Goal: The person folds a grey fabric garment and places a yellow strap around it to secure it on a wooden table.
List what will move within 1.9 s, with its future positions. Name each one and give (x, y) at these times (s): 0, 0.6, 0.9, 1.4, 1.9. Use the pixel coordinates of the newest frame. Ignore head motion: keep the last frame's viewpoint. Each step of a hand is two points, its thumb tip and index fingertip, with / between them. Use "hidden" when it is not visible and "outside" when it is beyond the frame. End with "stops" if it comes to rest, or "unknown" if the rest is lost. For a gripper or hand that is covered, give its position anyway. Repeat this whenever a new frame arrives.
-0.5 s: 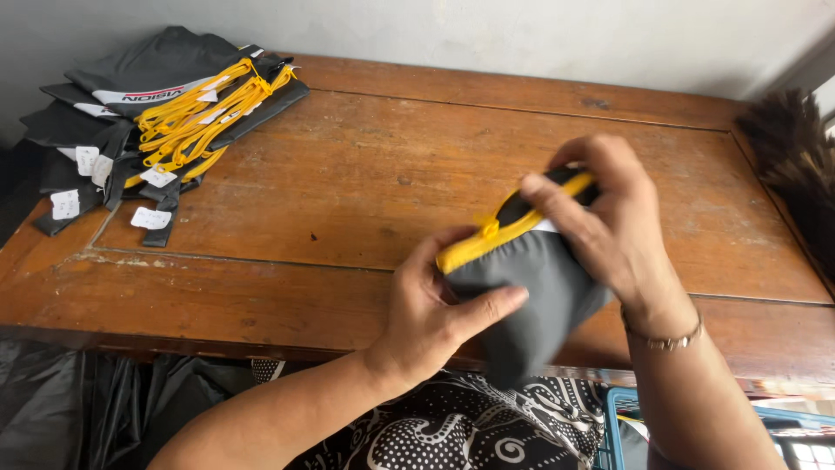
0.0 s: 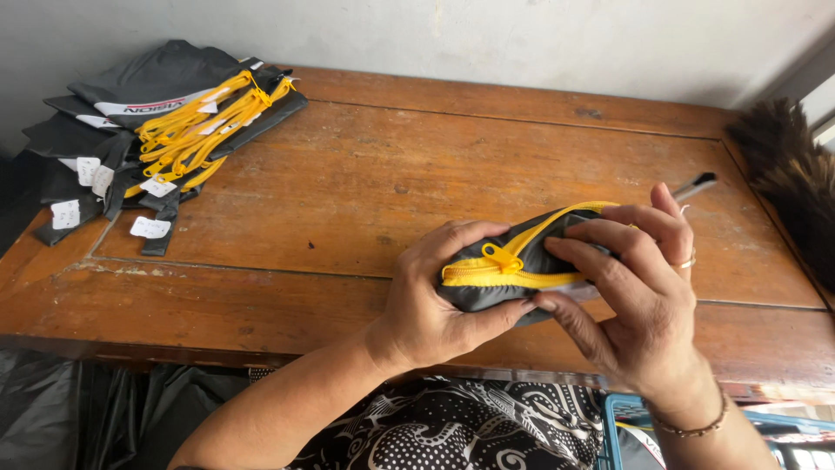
grey pouch with yellow zipper: (524, 261) (547, 277) (568, 279) (537, 264) (502, 275)
left hand: (529, 301)/(505, 231) (567, 307)/(554, 265) (586, 314)/(567, 271) (531, 256)/(521, 232) (517, 264)/(516, 217)
right hand: (541, 300)/(550, 247) (565, 292)/(573, 284) (577, 270)/(601, 293) (636, 175)/(652, 201) (568, 275)/(551, 217)

